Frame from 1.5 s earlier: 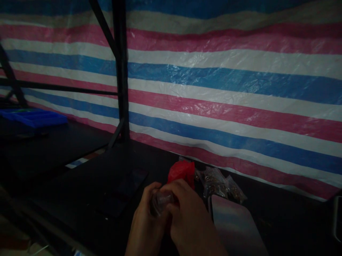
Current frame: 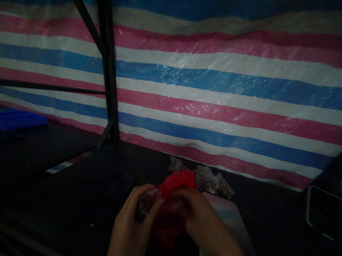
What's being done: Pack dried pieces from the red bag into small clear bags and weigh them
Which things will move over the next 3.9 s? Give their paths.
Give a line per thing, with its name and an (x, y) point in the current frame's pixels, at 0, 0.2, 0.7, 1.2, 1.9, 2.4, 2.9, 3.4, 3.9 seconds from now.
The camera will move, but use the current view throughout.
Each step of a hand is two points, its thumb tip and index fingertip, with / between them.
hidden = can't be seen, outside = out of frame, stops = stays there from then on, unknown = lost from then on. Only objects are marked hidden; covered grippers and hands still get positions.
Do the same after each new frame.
red plastic bag: (174, 199) (174, 199) (174, 199) (174, 199) (167, 205) (169, 195) (171, 197) (190, 194) (190, 194)
small clear plastic cup: (178, 206) (197, 192) (251, 219) (252, 223) (252, 223) (252, 223) (252, 223) (252, 223) hidden
small clear bag of dried pieces: (149, 203) (148, 207) (161, 222) (176, 224) (224, 213) stops
left hand: (161, 197)/(155, 191) (161, 201)/(156, 193) (177, 214)/(172, 202) (172, 216)/(170, 194) (158, 204)/(157, 194) (145, 210)/(170, 189) (158, 207)/(165, 189) (163, 220)/(169, 199) (157, 216)/(167, 197)
right hand: (185, 212)/(170, 197) (200, 198)/(190, 181) (250, 221)/(245, 204) (187, 225)/(175, 203) (182, 218)/(174, 203) (192, 208)/(174, 208) (189, 215)/(169, 198) (142, 178)/(134, 180) (135, 176)/(129, 176)

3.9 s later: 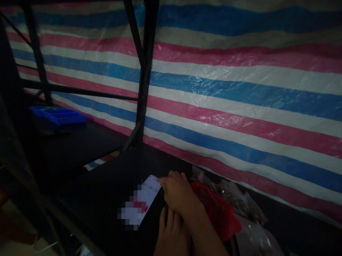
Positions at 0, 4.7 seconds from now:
small clear bag of dried pieces: (256, 240) (221, 242)
right hand: (164, 182)/(158, 181) (226, 232)/(233, 238)

